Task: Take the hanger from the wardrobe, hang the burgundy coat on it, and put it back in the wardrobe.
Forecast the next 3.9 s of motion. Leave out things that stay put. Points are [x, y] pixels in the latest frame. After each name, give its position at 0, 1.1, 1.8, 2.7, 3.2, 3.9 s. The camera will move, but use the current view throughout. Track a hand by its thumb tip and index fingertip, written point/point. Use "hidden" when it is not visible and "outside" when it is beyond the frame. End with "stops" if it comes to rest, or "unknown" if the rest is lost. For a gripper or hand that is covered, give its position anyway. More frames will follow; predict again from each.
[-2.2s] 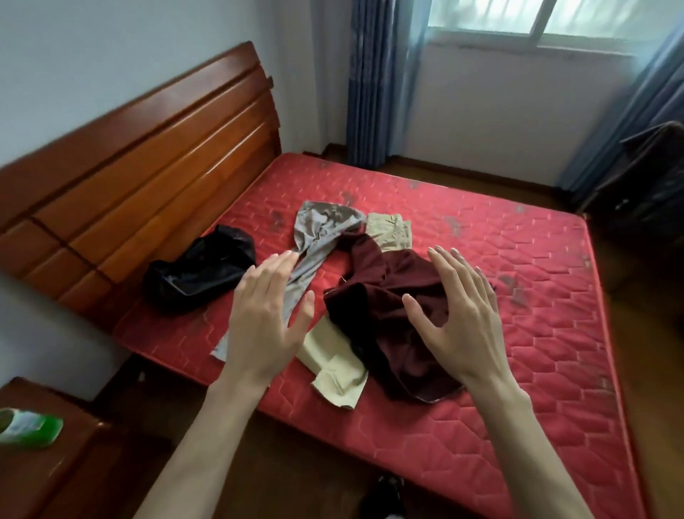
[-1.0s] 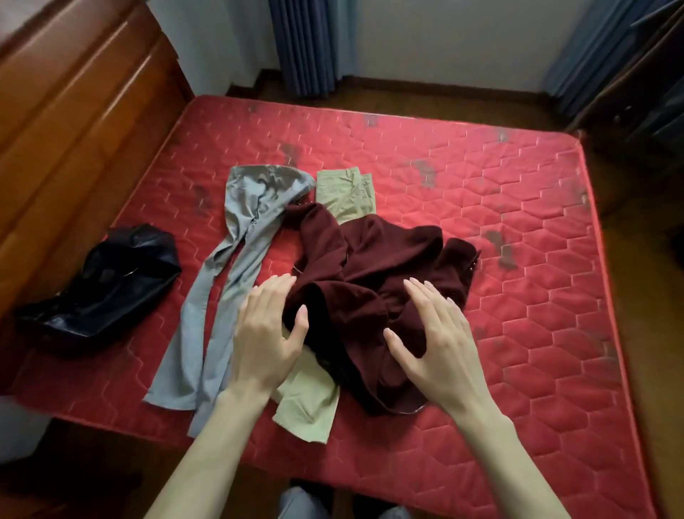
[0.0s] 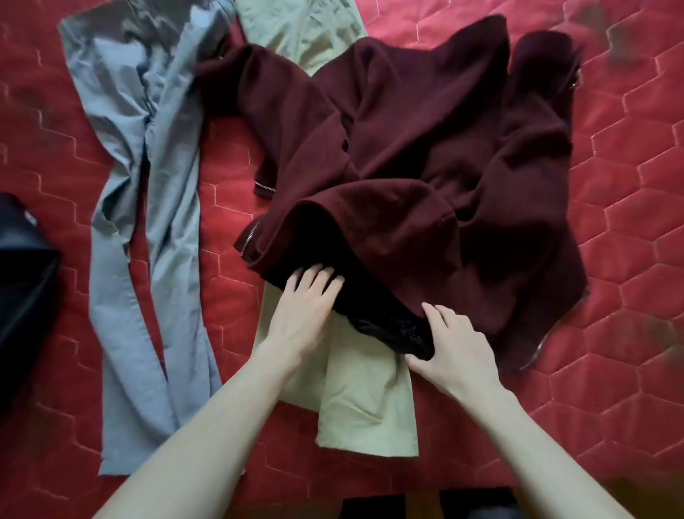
burgundy coat: [411, 193] [478, 178] outside outside outside hidden
left hand: [312, 315]/[333, 279] [358, 238]/[404, 196] unknown
right hand: [407, 356]/[427, 304] outside unknown

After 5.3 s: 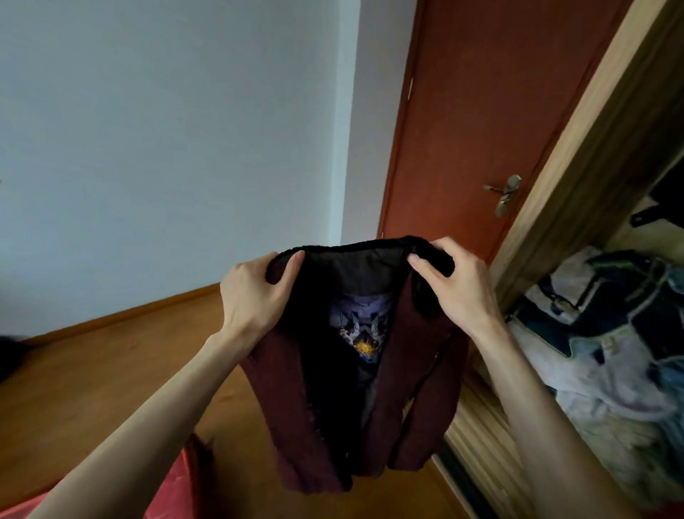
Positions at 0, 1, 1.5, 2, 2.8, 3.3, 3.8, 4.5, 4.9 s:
burgundy coat: [358, 369] [522, 325] outside outside hidden hidden hidden outside [670, 303]
left hand: [298, 251]/[271, 286] [532, 188]/[497, 215] [677, 193]/[654, 212] outside unknown
right hand: [412, 254]/[423, 258] outside outside outside unknown

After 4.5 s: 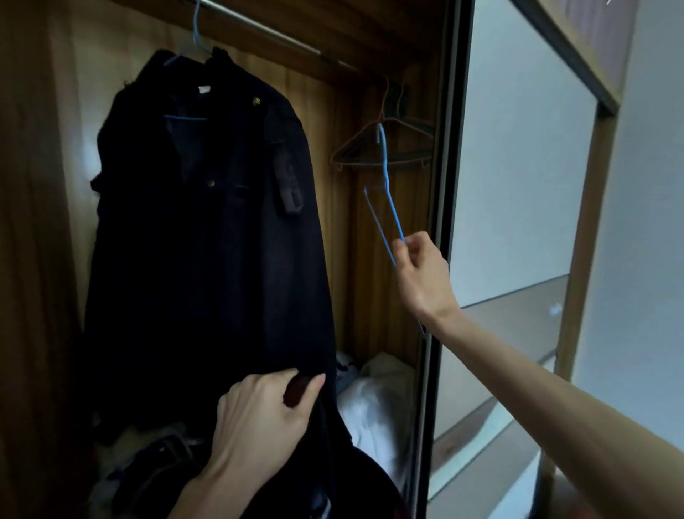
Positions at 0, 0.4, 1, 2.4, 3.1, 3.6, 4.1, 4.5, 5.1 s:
burgundy coat: [337, 476] outside outside outside outside outside outside outside outside
blue wire hanger: [389, 219] [436, 347] outside outside outside outside [430, 502] [444, 463] [374, 490]
left hand: [323, 375]/[288, 408] [365, 429]/[318, 469] [404, 444]/[370, 494] [455, 445]/[403, 456] [495, 499]/[442, 494] outside/[444, 514] [404, 469]/[362, 472] [411, 431]/[378, 436] [346, 484]/[330, 472]
right hand: [400, 239]/[399, 253] [444, 297]/[454, 331] [634, 482]/outside [495, 467]/outside [497, 489]/outside [514, 514]/outside [533, 491]/[489, 516] outside [493, 516]/[485, 487]

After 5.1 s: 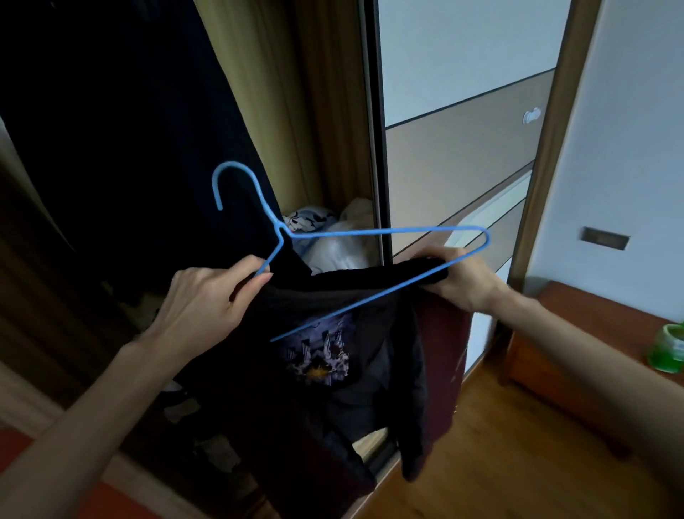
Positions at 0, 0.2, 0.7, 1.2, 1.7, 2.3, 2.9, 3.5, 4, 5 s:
burgundy coat: [321, 385] [333, 378] [372, 379] [366, 363] [353, 373] [389, 350] [393, 351] [391, 366] [376, 359] [396, 154]
blue wire hanger: [297, 273] [303, 299] [313, 270] [323, 224] [349, 246] [394, 198] [426, 212] [368, 232] [354, 224] outside
left hand: [265, 269]/[260, 268] [261, 288]/[254, 287] [251, 249]/[238, 259] [263, 213]/[239, 233] [304, 230]/[283, 221] [222, 206]/[221, 187] [276, 251]/[251, 241] [342, 204]/[316, 215] [329, 195]/[309, 207] [312, 4]/[317, 17]
right hand: [418, 283]/[413, 266] [434, 258]/[423, 241] [454, 217]/[465, 206] [472, 183]/[435, 175] [420, 248]/[453, 244] [474, 214]/[496, 230] [496, 220]/[507, 228] [467, 241]/[493, 244] [431, 227]/[465, 225] [383, 0]/[400, 8]

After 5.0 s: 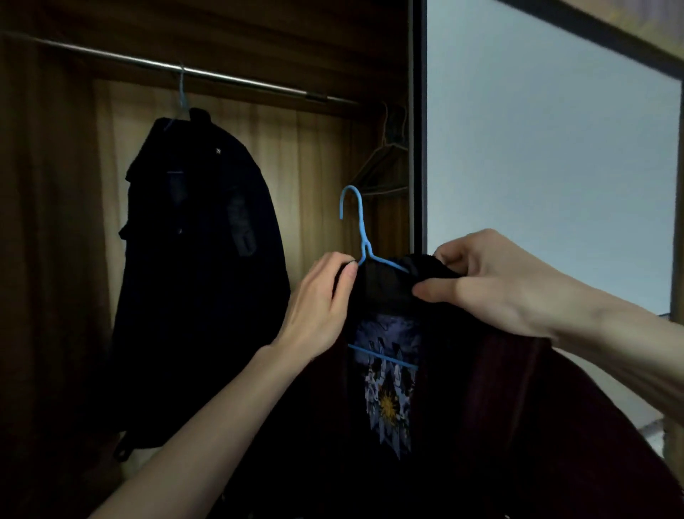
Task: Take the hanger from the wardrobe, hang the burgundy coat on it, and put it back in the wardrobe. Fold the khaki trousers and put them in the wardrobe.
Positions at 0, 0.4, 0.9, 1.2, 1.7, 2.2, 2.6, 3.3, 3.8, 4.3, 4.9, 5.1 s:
burgundy coat: [427, 417] [389, 303] [349, 249] [331, 232] [313, 220] [291, 221] [275, 226] [277, 282] [277, 282] [277, 282] hidden hidden
blue wire hanger: [372, 284] [340, 179] [309, 131] [300, 106] [286, 111] [261, 113] [253, 119] [222, 130] hidden hidden hidden hidden
left hand: [352, 266]/[357, 272] [327, 187]/[325, 173] [296, 148]/[287, 141] [302, 140]/[290, 134] [282, 134]/[268, 130] [267, 128]/[264, 130] [244, 130]/[241, 124] [240, 207]/[242, 182] [262, 373]/[269, 332] outside/[381, 486] unknown
right hand: [409, 289]/[433, 290] [379, 172]/[398, 177] [341, 132]/[345, 126] [318, 111]/[325, 104] [302, 116]/[308, 111] [275, 120]/[287, 123] [260, 120]/[278, 118] [281, 202]/[293, 165] [327, 373]/[357, 307] outside unknown

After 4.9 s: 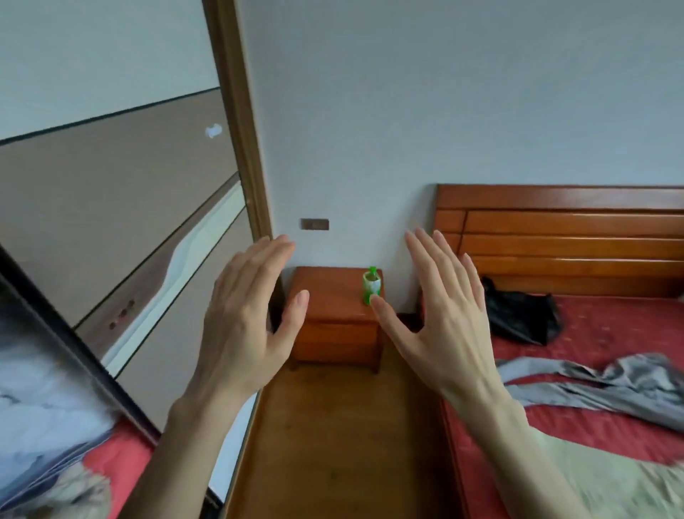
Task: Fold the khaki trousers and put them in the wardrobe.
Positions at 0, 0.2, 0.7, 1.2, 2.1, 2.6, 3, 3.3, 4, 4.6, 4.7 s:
khaki trousers: [609, 482] [609, 482] [609, 482] [609, 482] [609, 482] [609, 482] [609, 482] [609, 482] outside outside outside
left hand: [302, 287]/[290, 244] [352, 272]/[345, 234] [455, 290]/[459, 260] [622, 338]/[626, 313] outside outside outside outside outside [668, 457]/[652, 451] [667, 457]/[658, 450]
right hand: [377, 291]/[412, 232] [419, 289]/[457, 243] [531, 346]/[599, 320] outside outside outside outside outside outside outside outside

